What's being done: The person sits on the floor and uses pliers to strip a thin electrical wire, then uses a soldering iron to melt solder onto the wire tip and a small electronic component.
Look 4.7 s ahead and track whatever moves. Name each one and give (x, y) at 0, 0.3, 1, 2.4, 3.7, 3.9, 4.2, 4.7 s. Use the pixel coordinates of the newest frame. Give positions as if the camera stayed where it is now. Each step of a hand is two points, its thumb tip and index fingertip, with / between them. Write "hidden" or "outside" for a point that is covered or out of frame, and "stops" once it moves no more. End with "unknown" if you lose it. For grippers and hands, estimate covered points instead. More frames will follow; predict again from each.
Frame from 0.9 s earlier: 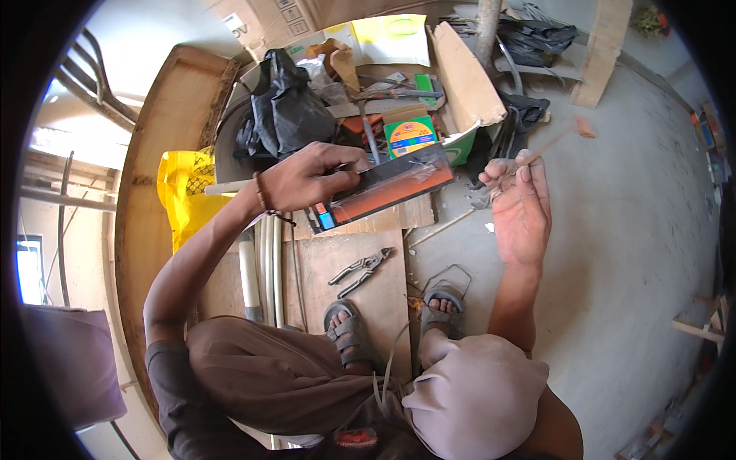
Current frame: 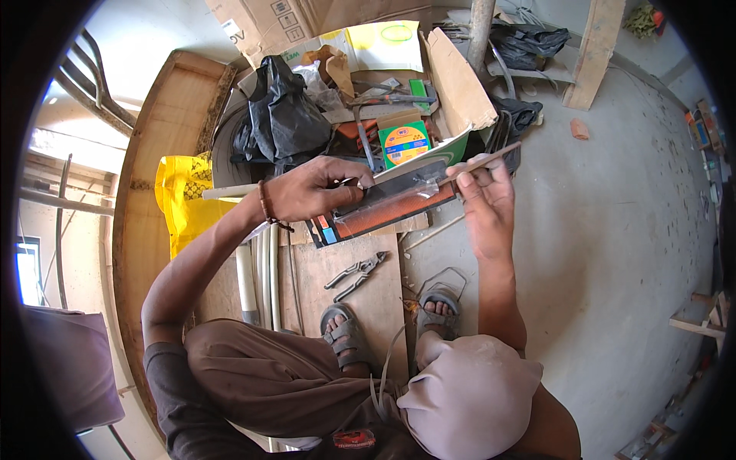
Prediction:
black and orange blister package: (383, 205) (382, 210) (379, 214) (370, 214) (385, 158) (384, 163) (382, 159) (421, 108)
long thin metal drill bit: (480, 163) (472, 165) (473, 167) (404, 191) (407, 144) (401, 151) (398, 147) (429, 102)
left hand: (359, 198)/(362, 195) (359, 203)/(362, 203) (361, 205)/(362, 204) (361, 207)/(354, 206) (342, 169)/(349, 176) (343, 168)/(348, 178) (343, 165)/(345, 177) (327, 132)/(316, 134)
right hand: (464, 175)/(470, 161) (459, 177)/(462, 166) (462, 178)/(464, 165) (440, 184)/(446, 166) (458, 118)/(463, 110) (459, 122)/(460, 120) (441, 134)/(446, 123) (473, 93)/(477, 84)

